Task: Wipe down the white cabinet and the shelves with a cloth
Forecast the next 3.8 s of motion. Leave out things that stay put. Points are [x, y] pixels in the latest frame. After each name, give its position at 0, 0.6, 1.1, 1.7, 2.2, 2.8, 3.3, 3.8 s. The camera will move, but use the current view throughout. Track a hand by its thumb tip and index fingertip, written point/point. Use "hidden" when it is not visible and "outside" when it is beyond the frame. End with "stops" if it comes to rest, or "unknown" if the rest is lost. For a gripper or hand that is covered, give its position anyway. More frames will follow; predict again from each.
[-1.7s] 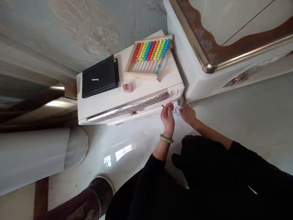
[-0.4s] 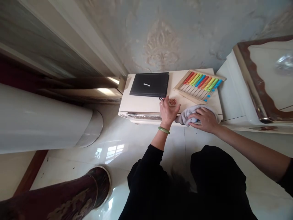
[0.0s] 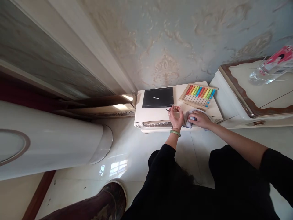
pale blue-grey cloth: [189, 118] [185, 116] [195, 114] [179, 116] [184, 114] [182, 89] [206, 96] [205, 95]
wooden abacus with colorful beads: [199, 96] [199, 96] [200, 96] [198, 94] [179, 89] [178, 102] [182, 101] [180, 103]
small clear box with red contents: [177, 109] [160, 97] stops
black and pink hair ties: [168, 110] [177, 102] [185, 95] [184, 93] [174, 97] [160, 104] [163, 102] [161, 105]
left hand: [180, 112]/[174, 105] [163, 94]/[157, 93] [198, 99]/[190, 96] [197, 99]/[188, 94] [181, 99]/[173, 96] [176, 110]/[167, 101] [178, 110]/[170, 100] [177, 112]/[169, 102]
right hand: [188, 120]/[189, 119] [182, 116]/[182, 116] [183, 117]/[179, 112] [182, 119]/[176, 111] [186, 118]/[178, 115] [185, 91]/[182, 86] [202, 99]/[204, 93] [198, 92]/[204, 87]

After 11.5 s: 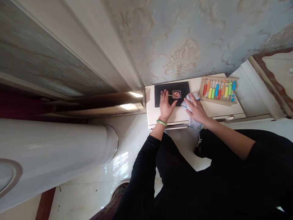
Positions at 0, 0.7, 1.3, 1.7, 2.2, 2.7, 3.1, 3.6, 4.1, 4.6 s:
pale blue-grey cloth: [192, 111] [188, 98] [187, 116] stops
small clear box with red contents: [176, 94] [164, 94] [164, 92] [164, 93] [185, 97] [190, 93] [191, 92] [192, 93] [185, 97] [185, 100]
left hand: [175, 100]/[168, 90] [166, 95]/[161, 94] [166, 94]/[161, 94] [165, 95]/[160, 94] [186, 100]/[181, 96] [172, 97]/[176, 98] [173, 94]/[179, 94] [169, 93]/[181, 95] [174, 93]/[185, 94] [175, 94]/[181, 96]
right hand: [186, 109]/[184, 98] [182, 91]/[181, 82] [182, 118]/[175, 115] [183, 107]/[178, 102] [182, 104]/[185, 94] [187, 99]/[189, 92] [188, 99]/[188, 91] [190, 102]/[187, 91] [193, 90]/[184, 94] [187, 100]/[187, 100]

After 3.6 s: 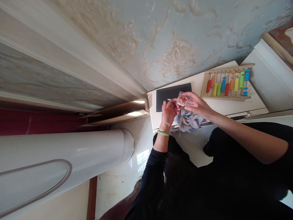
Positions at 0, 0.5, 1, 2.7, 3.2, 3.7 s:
small clear box with red contents: [182, 99] [179, 102] [179, 105] [172, 107] [172, 109] [172, 118]
black and pink hair ties: [174, 106] hidden hidden [290, 32] outside outside
left hand: [165, 99]/[176, 100] [170, 99]/[182, 97] [171, 99]/[179, 98] [168, 103]/[174, 101] [167, 104]/[174, 104] [168, 111]/[172, 112]
right hand: [182, 108]/[181, 96] [187, 93]/[181, 97] [182, 104]/[184, 103] outside [258, 54]/[254, 49] [184, 99]/[189, 95]

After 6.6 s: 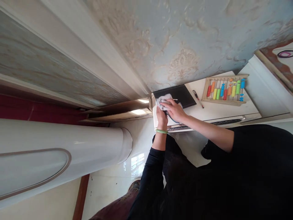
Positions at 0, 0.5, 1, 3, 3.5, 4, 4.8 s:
pale blue-grey cloth: [165, 102] [187, 104] [181, 88] [208, 109] [208, 110] [205, 113] hidden
flat black tablet with white logo: [174, 98] [172, 98] [170, 98] [189, 90] [190, 89] [189, 94] [178, 88]
right hand: [169, 107]/[161, 103] [187, 105]/[181, 99] [180, 85]/[180, 77] [204, 90]/[206, 95] [203, 91]/[203, 97] [199, 97]/[202, 101] unknown

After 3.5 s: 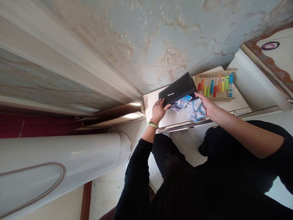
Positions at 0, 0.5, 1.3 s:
flat black tablet with white logo: [178, 90] [177, 95] [167, 89]
left hand: [174, 102]/[167, 100] [173, 108]/[167, 103] [155, 95]/[151, 94]
right hand: [190, 91]/[192, 97] [188, 97]/[192, 100] unknown

